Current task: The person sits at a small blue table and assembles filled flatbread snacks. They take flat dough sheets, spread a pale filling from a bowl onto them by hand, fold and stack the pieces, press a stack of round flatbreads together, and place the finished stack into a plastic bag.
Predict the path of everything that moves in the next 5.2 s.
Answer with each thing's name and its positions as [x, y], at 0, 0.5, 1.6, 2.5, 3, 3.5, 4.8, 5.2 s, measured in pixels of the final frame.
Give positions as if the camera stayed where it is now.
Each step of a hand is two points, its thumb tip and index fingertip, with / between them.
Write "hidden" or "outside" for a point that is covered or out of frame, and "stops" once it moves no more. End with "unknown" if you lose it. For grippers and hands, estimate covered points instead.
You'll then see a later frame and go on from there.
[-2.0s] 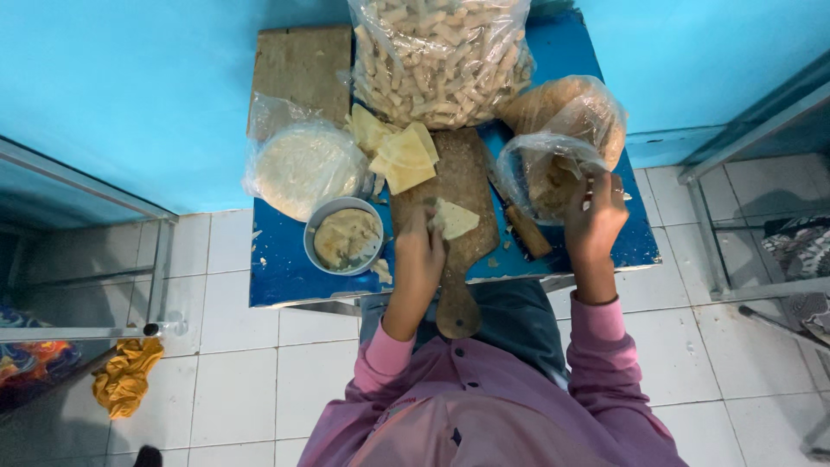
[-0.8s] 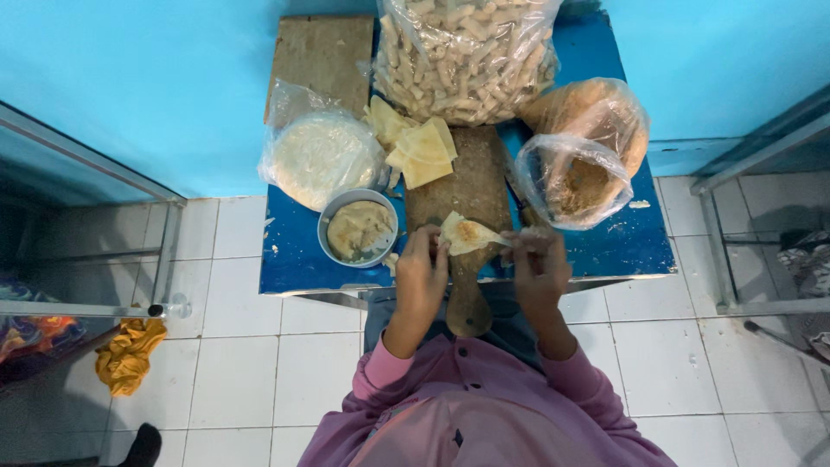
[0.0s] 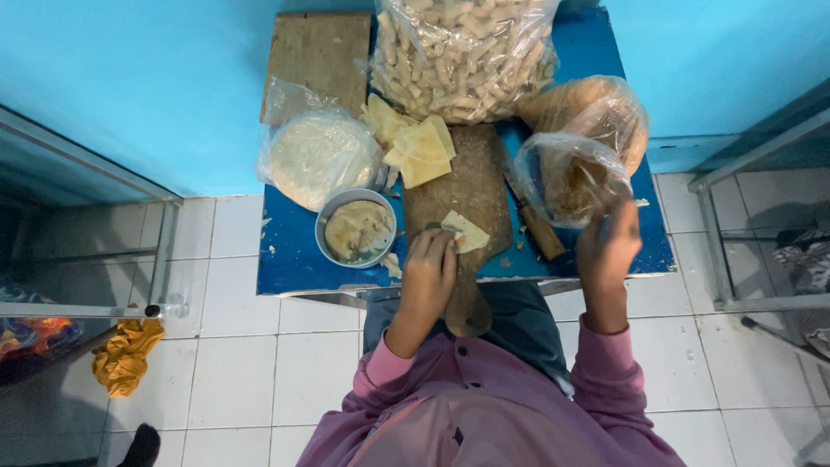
small triangular dough sheet: [464, 233] [461, 232] [451, 228] [454, 222] [453, 220] [451, 217] [505, 84] hidden
left hand: [450, 244]/[451, 236] [447, 248]/[452, 234] [452, 258]/[452, 241] [448, 238]/[450, 230] [446, 234]/[449, 227] [444, 231]/[448, 224] [462, 248]/[438, 211] [456, 249]/[436, 217]
right hand: [600, 203]/[616, 188] [483, 235]/[490, 201] [464, 247]/[460, 227] [464, 240]/[463, 215] [463, 231]/[452, 197] [463, 234]/[450, 206] [523, 104]/[507, 82] [429, 141]/[424, 119]

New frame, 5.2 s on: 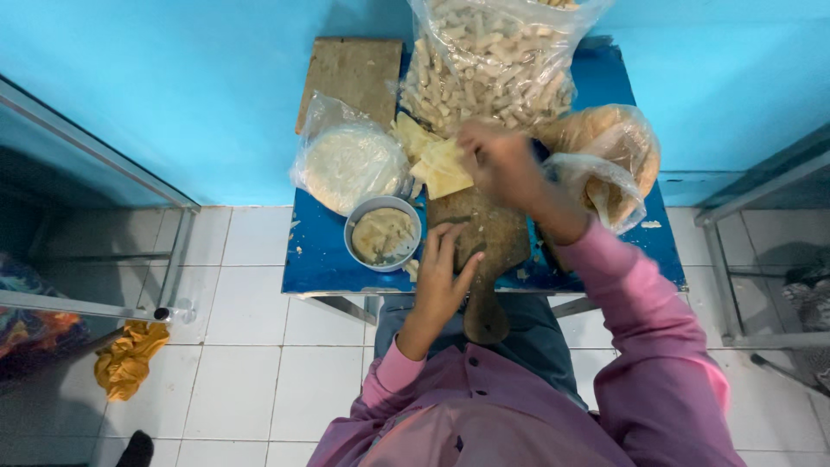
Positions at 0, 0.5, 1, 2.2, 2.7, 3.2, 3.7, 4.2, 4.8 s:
small triangular dough sheet: [445, 158] [453, 150] [464, 233] hidden [475, 231] stops
thick stack of round flatbreads: hidden hidden hidden [552, 206] [555, 214] [553, 215] [550, 214] [555, 216] [561, 226]
left hand: [479, 255]/[462, 223] [476, 257]/[469, 233] [404, 254]/[389, 237] [417, 258]/[344, 216] [530, 285]/[519, 217] [549, 263]/[561, 209] [570, 240]/[567, 213] [570, 215]/[565, 202] [579, 288]/[582, 250]
right hand: [460, 154]/[456, 133] [464, 152]/[460, 128] [482, 242]/[471, 218] [436, 247]/[410, 225] [627, 230]/[657, 210] [590, 250]/[639, 221] [587, 252]/[630, 221] [589, 253]/[633, 220] [643, 223]/[699, 185]

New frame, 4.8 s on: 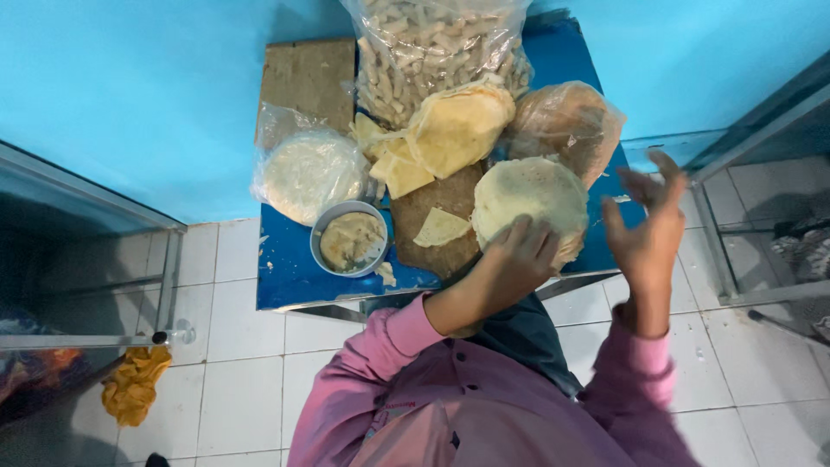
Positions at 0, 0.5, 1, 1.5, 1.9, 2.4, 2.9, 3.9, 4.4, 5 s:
thick stack of round flatbreads: [529, 210] [529, 214] [528, 217] [528, 217] [531, 214] [532, 209] [531, 207] [542, 199] [406, 120] [278, 58]
thin stack of yellowish flatbreads: [460, 127] [447, 133] [462, 122] [514, 155] [531, 195] hidden hidden hidden hidden hidden
left hand: [550, 272]/[548, 234] [530, 283]/[531, 250] [492, 286]/[515, 275] [489, 259]/[522, 268] [468, 274]/[500, 266] [503, 201]/[474, 171] [515, 206]/[509, 181] [522, 198]/[489, 156] [269, 92]/[302, 76] [235, 220]/[235, 218]
right hand: [607, 200]/[656, 156] [453, 135]/[423, 80] [487, 107]/[461, 63] [546, 171]/[533, 122] [542, 249]/[527, 229] [588, 220]/[635, 181] [588, 208]/[601, 182] [599, 233]/[576, 209] [448, 164]/[433, 115] [306, 96]/[283, 29]

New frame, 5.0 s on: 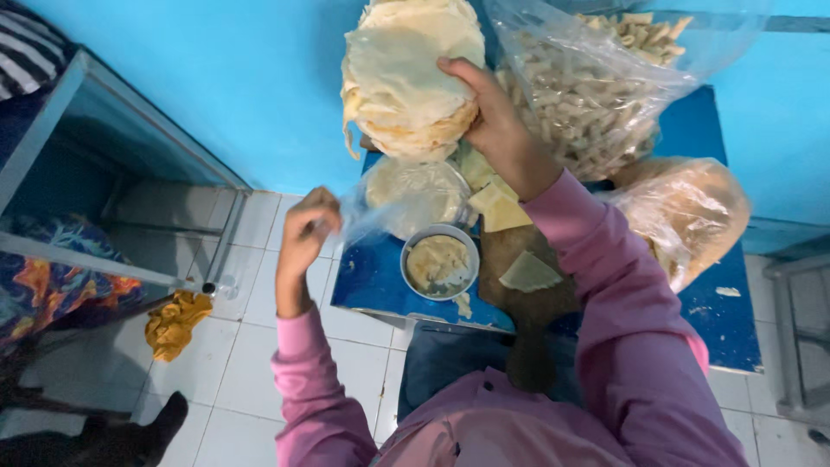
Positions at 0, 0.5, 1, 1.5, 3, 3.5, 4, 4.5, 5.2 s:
white plastic spoon: hidden hidden hidden hidden hidden [665, 263] [686, 258] [683, 264] [669, 277]
small triangular dough sheet: [529, 272] [529, 272] [529, 272] [529, 272] [536, 269] [543, 272] [549, 288] [536, 288] [535, 288]
thick stack of round flatbreads: [411, 78] [394, 102] [407, 92] [415, 97] stops
left hand: [337, 224]/[339, 224] [308, 229]/[298, 237] [307, 230]/[297, 233] [307, 219]/[297, 218] [526, 293]/[517, 262] [523, 283]/[527, 264] [534, 282]/[536, 265] [519, 293]/[518, 270] [513, 296]/[509, 266]
right hand: [436, 126]/[440, 64] [418, 144]/[410, 91] [403, 65]/[395, 59] [417, 88]/[462, 33] [596, 274]/[583, 248] [655, 285]/[684, 271] [689, 275]/[708, 262] [703, 276]/[731, 263] [705, 293]/[735, 287]

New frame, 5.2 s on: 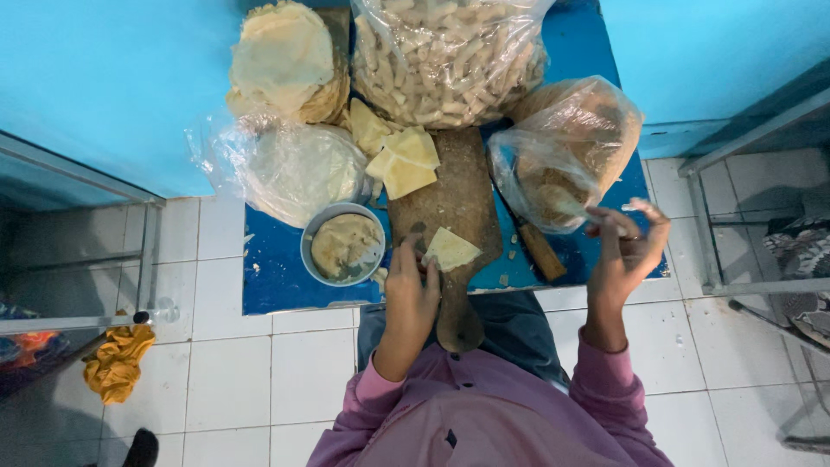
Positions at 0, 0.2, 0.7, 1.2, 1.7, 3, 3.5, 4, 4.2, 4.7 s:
white plastic spoon: [573, 209] [492, 242] [461, 256] [567, 183] [562, 196] stops
small triangular dough sheet: [451, 249] [449, 249] [453, 246] [456, 248] [453, 246] [445, 240] [443, 237] [441, 231] [444, 232] [440, 218]
left hand: [431, 262]/[419, 233] [431, 261]/[417, 232] [428, 253]/[413, 235] [435, 259]/[438, 250] [443, 262]/[445, 250] [434, 254]/[438, 244] [437, 258]/[441, 247] [435, 243]/[439, 237] [436, 245]/[440, 235] [430, 234]/[433, 221]
right hand: [607, 217]/[631, 206] [540, 245]/[554, 228] [499, 280]/[496, 271] [564, 222]/[565, 199] [475, 252]/[484, 215] [454, 250]/[452, 212] [453, 253]/[444, 226] [449, 243]/[437, 217] [451, 247]/[443, 223] [457, 237]/[441, 210]

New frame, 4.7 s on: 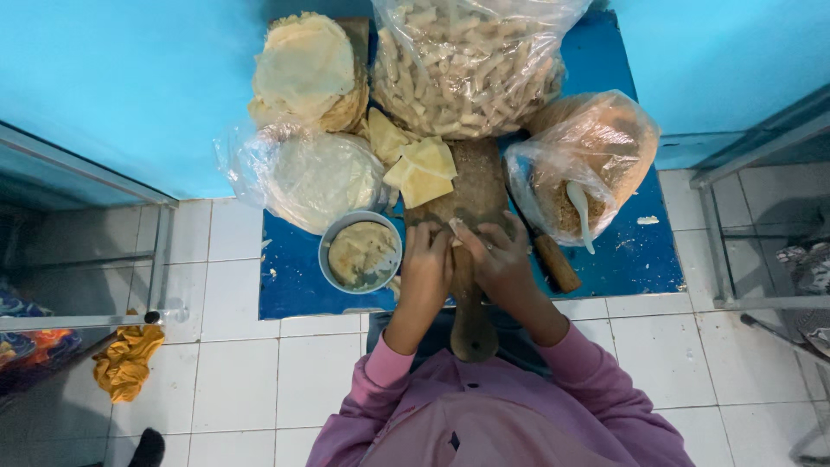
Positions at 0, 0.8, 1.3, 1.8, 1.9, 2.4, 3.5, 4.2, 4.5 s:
bowl of pale paste: [361, 253] [357, 253] [410, 245] [464, 245] stops
clear plastic bag of white flatbreads: [318, 176] [318, 176] [318, 176] [318, 176] [318, 176] [306, 196] [353, 177] [399, 177] [404, 186]
left hand: [446, 246]/[449, 232] [314, 259]/[300, 243] [372, 259]/[375, 235] [342, 229]/[341, 225] [271, 224]/[259, 224] [250, 262]/[207, 244] [310, 95]/[265, 56] [301, 183]/[304, 193] [292, 202]/[291, 234]
right hand: [473, 249]/[458, 222] [494, 47]/outside [415, 159]/[402, 114] [306, 158]/[277, 90] [300, 184]/[256, 117] [325, 207]/[275, 170] [328, 158]/[294, 93] [389, 208]/[373, 114] [389, 211]/[382, 114]

